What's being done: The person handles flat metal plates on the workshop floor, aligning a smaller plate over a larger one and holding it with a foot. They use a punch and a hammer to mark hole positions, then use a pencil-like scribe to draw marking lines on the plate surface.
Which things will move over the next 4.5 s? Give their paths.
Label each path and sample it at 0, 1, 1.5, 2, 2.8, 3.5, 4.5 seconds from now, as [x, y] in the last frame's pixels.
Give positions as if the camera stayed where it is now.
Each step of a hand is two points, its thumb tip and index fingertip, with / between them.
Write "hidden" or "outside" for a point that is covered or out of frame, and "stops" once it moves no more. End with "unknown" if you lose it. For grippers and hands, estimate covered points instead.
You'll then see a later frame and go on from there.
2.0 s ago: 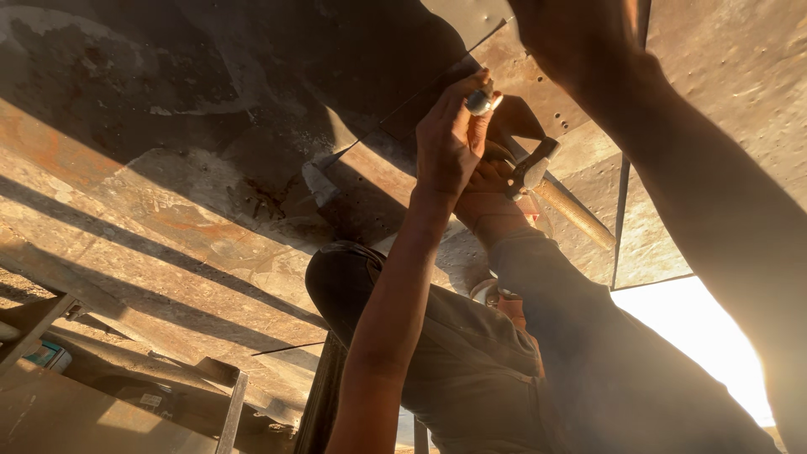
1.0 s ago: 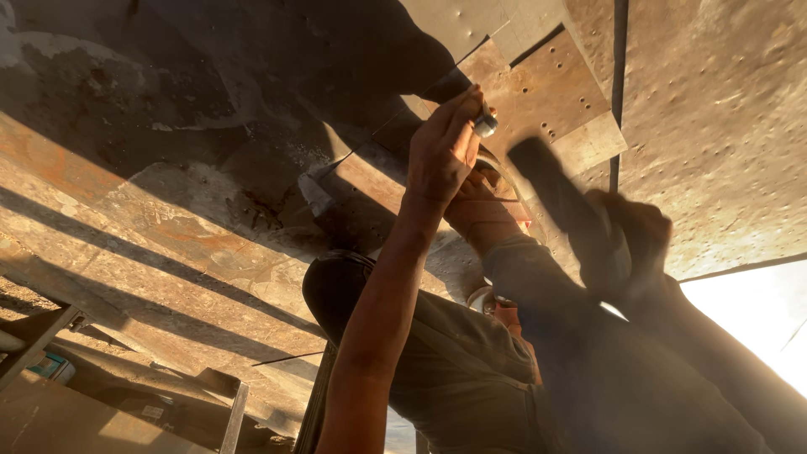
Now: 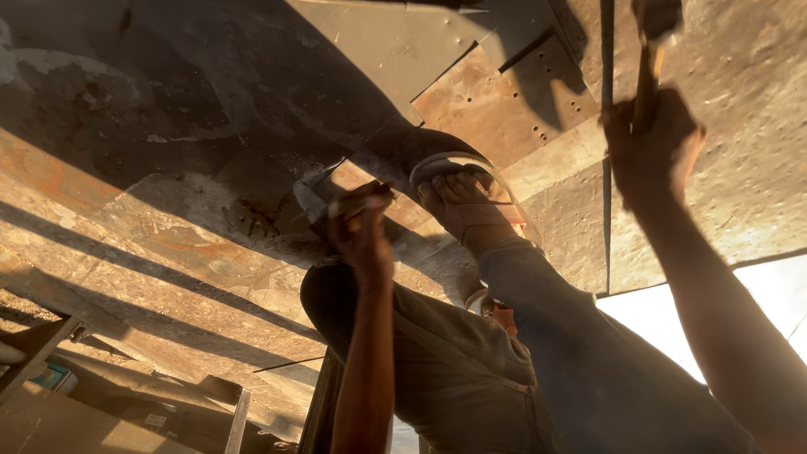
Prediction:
wooden-handled hammer: [651, 63] [670, 115] [679, 137] [674, 142] [653, 23] [649, 31] [675, 130]
short steel punch: [372, 198] [316, 226] [319, 222] [315, 224] [311, 224] [314, 222] [317, 214]
small rusty notched metal plate with holes: [456, 136] [406, 166] [398, 170] [407, 169] [411, 172] [406, 173] [419, 158]
left hand: [373, 195]/[372, 190] [324, 221]/[313, 225] [327, 215]/[316, 224] [329, 218]/[316, 225] [326, 220]/[318, 228] [328, 219]/[316, 230] [330, 211]/[316, 218]
right hand: [611, 115]/[623, 117] [627, 83]/[631, 77] [625, 73]/[642, 54] [627, 80]/[640, 72] [620, 88]/[638, 84] [608, 86]/[627, 78] [630, 63]/[640, 54]

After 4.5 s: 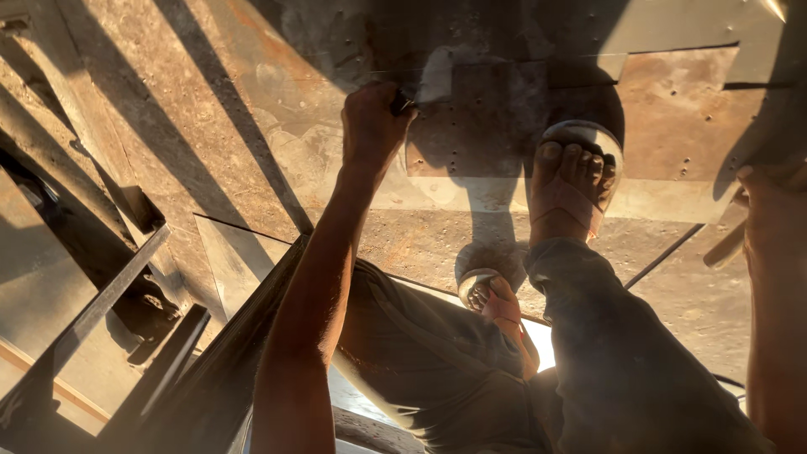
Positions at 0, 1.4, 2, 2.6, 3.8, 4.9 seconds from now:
wooden-handled hammer: [731, 242] [746, 247] [741, 248] hidden [509, 171] [526, 150]
short steel punch: [401, 101] [399, 89] [395, 92] [381, 151] [394, 124] [441, 130]
small rusty notched metal plate with holes: [574, 119] [597, 117] [571, 120] [584, 113] stops
left hand: [415, 108]/[399, 103] [417, 113]/[392, 103] [413, 111]/[392, 106] [408, 152]/[405, 139] [425, 127]/[415, 110] [454, 132]/[446, 115]
right hand: [739, 168]/[753, 167] [747, 182]/[763, 181] [741, 189]/[748, 189] [703, 160]/[706, 159] [530, 188]/[542, 172] [545, 163]/[548, 144]

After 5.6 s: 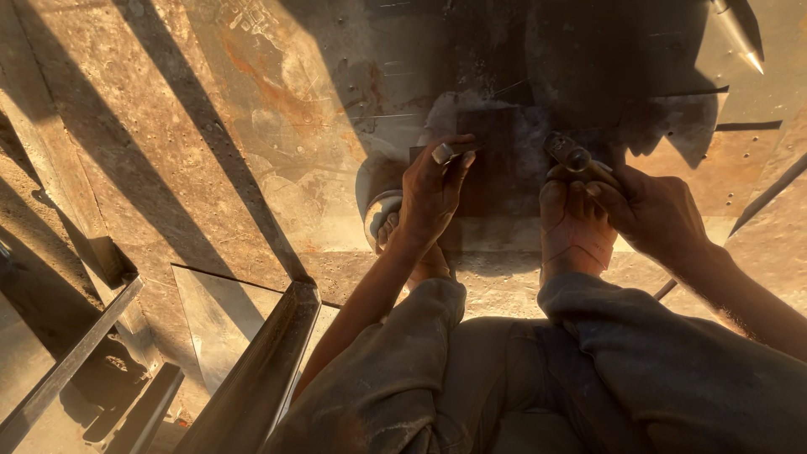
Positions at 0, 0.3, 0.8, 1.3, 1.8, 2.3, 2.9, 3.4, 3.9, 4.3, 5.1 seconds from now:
wooden-handled hammer: [580, 161] [581, 156] [550, 266] [639, 148] outside hidden hidden outside stops
short steel punch: [444, 153] [447, 153] [485, 173] [404, 157] [388, 156] stops
thin pencil-like metal scribe: [736, 34] [736, 34] [736, 34] [736, 34] hidden hidden [804, 161] [777, 150] [763, 136] [779, 118] hidden
small rusty notched metal plate with holes: [593, 149] [593, 149] [593, 149] [593, 149] [593, 149] [593, 149] [593, 149] [576, 164] [571, 154] [576, 152] [600, 142]
left hand: [470, 156]/[466, 141] [477, 156]/[471, 139] [489, 170]/[482, 145] [413, 169]/[401, 165] [375, 183]/[358, 161] [434, 194]/[412, 185] [427, 177]/[411, 175] [428, 183]/[414, 182] [422, 175]/[411, 170] [418, 175]/[407, 165] [357, 208]/[311, 224]
right hand: [590, 188]/[600, 181] [591, 186]/[604, 189] [591, 257]/[598, 238] [775, 218]/[787, 209] [700, 40]/[730, 14] [742, 136]/[774, 122] [741, 191]/[781, 172] [740, 205]/[772, 196] [728, 188]/[753, 190] [733, 168]/[764, 160] [764, 173]/[788, 168]

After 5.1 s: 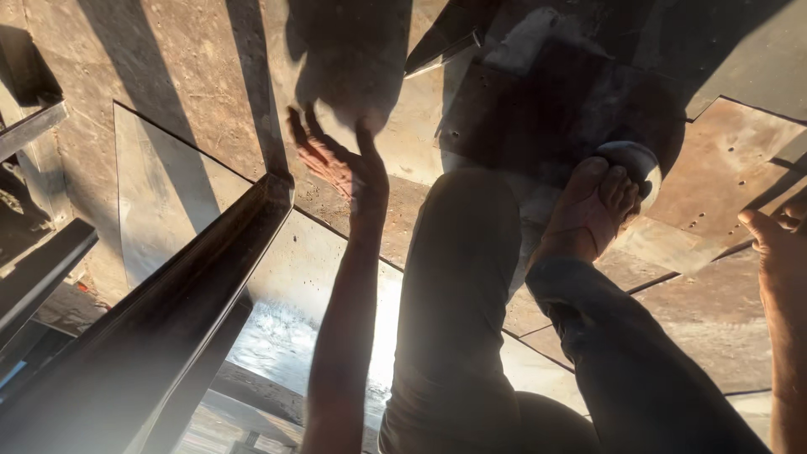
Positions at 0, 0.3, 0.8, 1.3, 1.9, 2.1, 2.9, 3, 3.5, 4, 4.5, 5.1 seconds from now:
thin pencil-like metal scribe: hidden hidden [724, 177] [701, 158] [717, 155] [713, 157] [690, 346] [669, 324] [643, 281] [721, 256] [748, 302] [665, 251]
small rusty notched metal plate with holes: [618, 136] [621, 140] [603, 146] [583, 143] [597, 148] [590, 145] [574, 138] stops
left hand: [366, 110]/[310, 109] [453, 128]/[431, 114] [439, 110]/[410, 99] [435, 110]/[408, 94] [434, 110]/[405, 97] [433, 110]/[404, 99] [666, 209]/[716, 167] [673, 213]/[733, 168] [660, 207]/[718, 167] [665, 211]/[729, 169] [643, 218]/[712, 179] [649, 210]/[698, 154]
right hand: [742, 215]/[761, 217] [732, 218]/[759, 215] [720, 200]/[747, 189] [698, 189]/[719, 194] [710, 194]/[744, 195] [703, 198]/[728, 205] [776, 352]/[755, 317] [719, 341]/[708, 320] [713, 271]/[695, 252] [754, 264]/[787, 254] outside [750, 244]/[732, 218]

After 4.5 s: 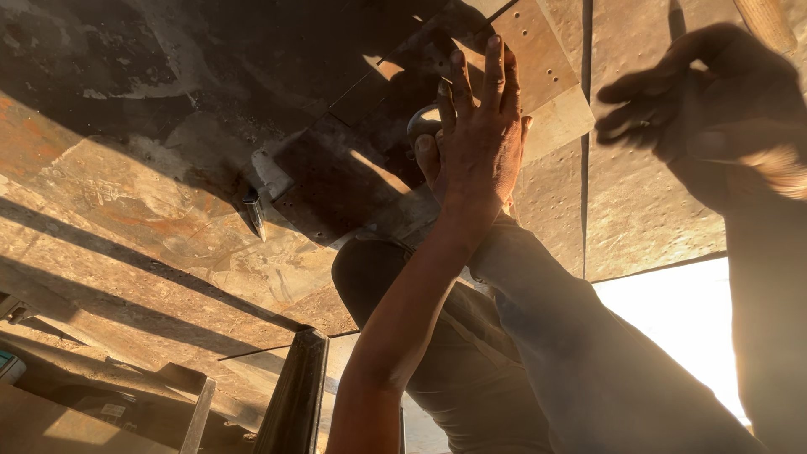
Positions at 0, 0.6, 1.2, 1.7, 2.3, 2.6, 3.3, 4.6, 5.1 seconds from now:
thin pencil-like metal scribe: [687, 76] [581, 99] [557, 67] [546, 67] [601, 30] outside [634, 56] [628, 159] [640, 129]
left hand: [512, 121]/[499, 52] [500, 117]/[458, 60] [517, 128]/[476, 53] [519, 133]/[478, 54] [525, 114]/[476, 54] [522, 104]/[477, 50] [551, 133]/[523, 32] [519, 98]/[516, 36] [519, 89]/[516, 32]
right hand: [674, 114]/[663, 64] [561, 72]/[548, 57] [509, 39]/[497, 19] [498, 30]/[486, 17] [525, 35]/[509, 22] [462, 76]/[463, 33] [576, 19]/[564, 8] [587, 119]/[584, 105] [573, 92]/[572, 90]

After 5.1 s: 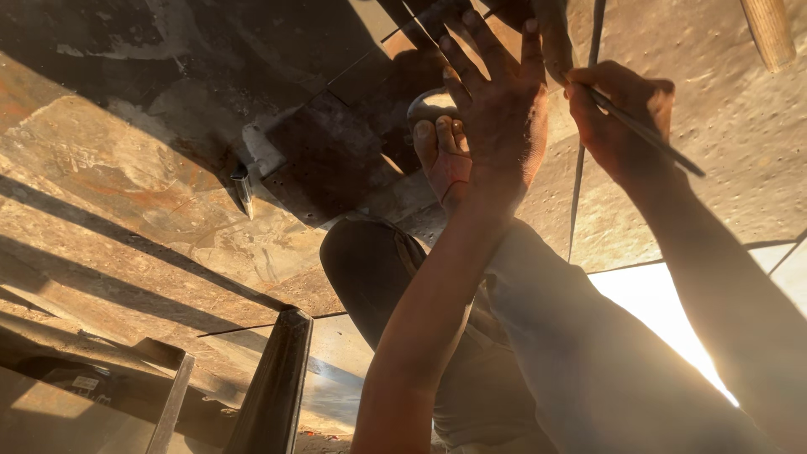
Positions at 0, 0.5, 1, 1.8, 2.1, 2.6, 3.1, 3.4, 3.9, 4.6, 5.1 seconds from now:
thin pencil-like metal scribe: [637, 127] [633, 138] [621, 122] [637, 97] [625, 63] outside outside outside [658, 25] [655, 42] [647, 64]
left hand: [520, 77]/[523, 17] [528, 70]/[526, 11] [528, 74]/[532, 15] [536, 91]/[522, 34] [535, 85]/[521, 34] [537, 91]/[525, 36] [539, 93]/[522, 37] [537, 91]/[522, 38] [543, 100]/[523, 39] [540, 95]/[523, 37] [536, 92]/[523, 35]
right hand: [575, 85]/[573, 83] [575, 84]/[577, 83] [576, 86]/[578, 85] [569, 52]/[569, 39] [561, 32]/[557, 14] [559, 5]/outside [557, 4]/outside [555, 3]/outside [562, 38]/[561, 35] [563, 36]/[566, 26] [562, 41]/[564, 33]

